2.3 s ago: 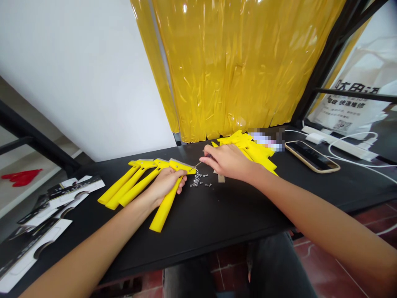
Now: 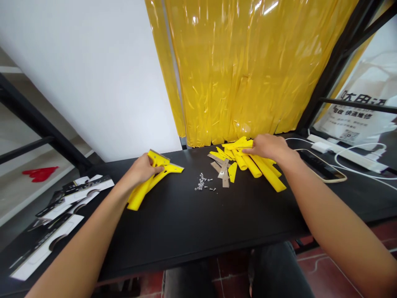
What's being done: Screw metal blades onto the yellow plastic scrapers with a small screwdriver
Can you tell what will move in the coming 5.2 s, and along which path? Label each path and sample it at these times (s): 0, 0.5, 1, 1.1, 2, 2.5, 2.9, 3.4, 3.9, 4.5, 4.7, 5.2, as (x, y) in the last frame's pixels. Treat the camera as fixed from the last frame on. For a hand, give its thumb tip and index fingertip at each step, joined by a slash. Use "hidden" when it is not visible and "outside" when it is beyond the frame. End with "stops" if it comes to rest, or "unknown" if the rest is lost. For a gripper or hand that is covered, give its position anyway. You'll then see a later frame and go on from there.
yellow scraper handle: (251, 163) (251, 163) (249, 162) (238, 159) (173, 184) (171, 190) (171, 191) (171, 195) (170, 196) (170, 200) stops
small screwdriver: hidden hidden (237, 136) (235, 125) (215, 149) hidden hidden hidden (202, 190) (197, 179) (200, 174) (200, 178)
metal blade: (224, 169) (224, 169) (224, 169) (224, 169) (224, 169) (223, 171) (222, 168) (207, 159) (194, 171) (194, 175) (194, 172) (194, 171)
right hand: (243, 151)/(254, 149) (247, 157)/(255, 152) (238, 146)/(249, 149) (231, 141)/(241, 147) (213, 156)/(211, 162) (220, 175)/(232, 167) (223, 168)/(227, 159) (211, 159)/(208, 162) (206, 177)/(202, 184) (196, 184)/(196, 179) (196, 179)/(197, 176) (199, 181)/(204, 179)

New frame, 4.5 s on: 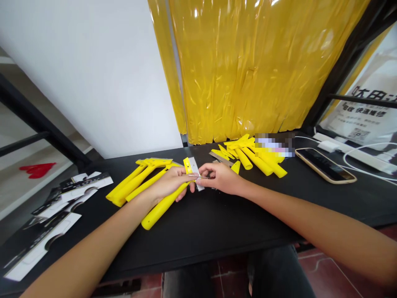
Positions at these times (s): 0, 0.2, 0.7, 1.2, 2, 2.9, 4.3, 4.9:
small screwdriver: (198, 177) (201, 171) (201, 176) (202, 168) (201, 169) (222, 144) hidden (201, 175)
yellow plastic clamp plate: (236, 168) (236, 168) (236, 168) (236, 168) (236, 168) (236, 168) (227, 158) (197, 182)
left hand: (200, 174)/(197, 184) (199, 172)/(195, 185) (202, 176)/(196, 192) (202, 177)/(194, 191) (204, 178)/(193, 194) (199, 179)/(189, 192) (198, 180)/(191, 192) (200, 186)/(196, 192)
right hand: (197, 182)/(197, 177) (197, 177)/(198, 174) (200, 179)/(206, 177) (199, 174)/(204, 175) (200, 177)/(205, 178) (216, 151)/(219, 158) (226, 172)/(222, 143) (205, 198)/(191, 166)

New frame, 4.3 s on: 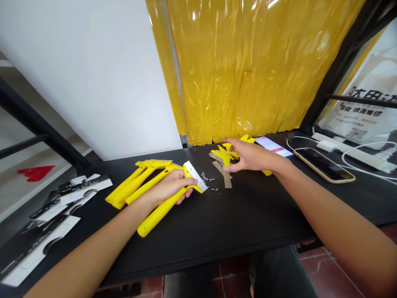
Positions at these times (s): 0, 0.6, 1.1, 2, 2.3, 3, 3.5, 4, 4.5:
small screwdriver: hidden (201, 176) (204, 173) (201, 178) (201, 180) (206, 166) (214, 159) (209, 169) (208, 170)
yellow plastic clamp plate: (226, 159) (198, 183) (201, 182) (200, 186) (197, 184) (198, 182) (193, 175) stops
left hand: (198, 181)/(191, 193) (200, 187)/(197, 193) (200, 188)/(197, 194) (201, 187)/(193, 200) (202, 186)/(195, 199) (203, 187)/(192, 202) (198, 179)/(190, 191) (196, 178)/(188, 188) (195, 178)/(188, 188)
right hand: (226, 173)/(222, 144) (205, 199)/(191, 167) (208, 197)/(193, 170) (205, 200)/(190, 176) (204, 200)/(189, 179) (201, 181)/(200, 180) (211, 173)/(210, 173) (213, 179)/(212, 179) (210, 177)/(210, 178)

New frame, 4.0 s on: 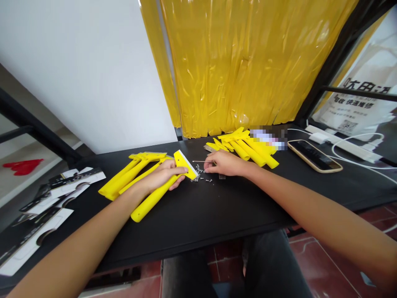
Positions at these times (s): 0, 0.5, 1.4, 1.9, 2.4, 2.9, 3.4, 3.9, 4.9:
yellow scraper handle: (159, 191) (161, 191) (164, 192) (164, 194) (163, 194) (180, 171) (186, 166) (169, 162) (172, 186)
small screwdriver: (203, 161) (202, 163) (199, 168) (199, 158) (198, 158) (204, 151) (208, 149) (207, 151) (206, 146)
metal blade: (189, 163) (190, 163) (188, 158) (192, 163) (195, 166) (201, 161) (203, 157) (183, 151) (196, 156)
yellow plastic clamp plate: (185, 166) (186, 165) (184, 160) (189, 165) (190, 169) (196, 162) (198, 157) (181, 154) (195, 162)
left hand: (190, 170)/(182, 180) (189, 170)/(182, 180) (189, 167)/(185, 177) (191, 169)/(186, 179) (190, 173)/(189, 180) (190, 169)/(192, 158) (187, 174)/(202, 166) (181, 161)/(180, 160) (194, 164)/(188, 164)
right hand: (207, 171)/(207, 171) (204, 169)/(204, 170) (193, 172)/(188, 173) (192, 176)/(194, 165) (191, 177)/(192, 173) (195, 167)/(202, 166) (196, 161)/(202, 161) (205, 166)/(205, 164) (201, 159)/(200, 159)

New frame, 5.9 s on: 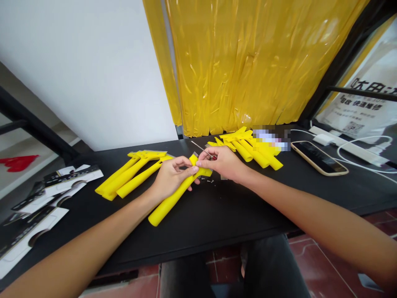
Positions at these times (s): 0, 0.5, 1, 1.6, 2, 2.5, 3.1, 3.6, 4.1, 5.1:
yellow scraper handle: (176, 195) (173, 187) (170, 183) (171, 185) (171, 185) (167, 181) (164, 180) stops
small screwdriver: (204, 151) (200, 140) (206, 149) (205, 151) (205, 148) (203, 149) (202, 149) (200, 154) (200, 154) (203, 151)
metal blade: (198, 155) (198, 155) (194, 152) (193, 154) (191, 148) (181, 142) stops
yellow plastic clamp plate: (199, 166) (196, 160) (191, 157) (192, 158) (189, 153) (180, 147) stops
left hand: (201, 170)/(194, 169) (194, 161)/(186, 163) (191, 159)/(183, 160) (192, 160)/(184, 161) (189, 158)/(181, 159) (181, 152)/(173, 154) stops
right hand: (197, 165)/(200, 164) (208, 148)/(200, 143) (209, 151)/(213, 151) (207, 152)/(210, 152) (207, 146)/(213, 146) (205, 149)/(212, 155) (205, 151)/(206, 150) (204, 152)/(207, 163) (202, 154)/(207, 161) (203, 153)/(205, 153)

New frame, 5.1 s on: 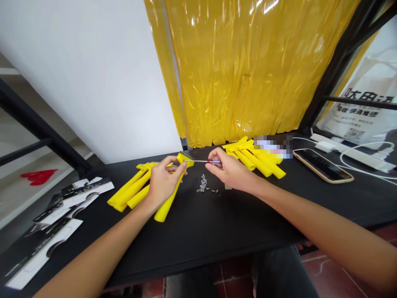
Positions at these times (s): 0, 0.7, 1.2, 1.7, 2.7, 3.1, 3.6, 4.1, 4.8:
yellow scraper handle: (171, 191) (171, 192) (171, 192) (173, 193) (170, 188) (169, 187) (168, 187) (170, 191) (184, 172)
small screwdriver: (207, 161) (206, 161) (204, 164) (202, 167) (206, 155) (207, 173) (204, 178) (210, 176) (204, 169)
metal blade: (187, 156) (187, 155) (186, 155) (186, 155) (186, 156) (187, 159) (185, 158) (190, 161) (202, 174)
yellow plastic clamp plate: (185, 160) (185, 160) (184, 160) (184, 160) (185, 161) (185, 164) (184, 163) (189, 166) (197, 173)
left hand: (188, 165)/(182, 164) (187, 164)/(182, 163) (186, 164)/(182, 163) (186, 165)/(182, 166) (186, 164)/(183, 163) (185, 164)/(182, 166) (184, 164)/(182, 165) (192, 172)/(188, 169) (185, 174)/(194, 170)
right hand: (207, 164)/(209, 163) (208, 162)/(208, 166) (205, 165)/(210, 174) (203, 165)/(214, 178) (209, 157)/(213, 168) (208, 175)/(202, 175) (207, 178)/(204, 179) (205, 172)/(203, 171) (207, 163)/(205, 162)

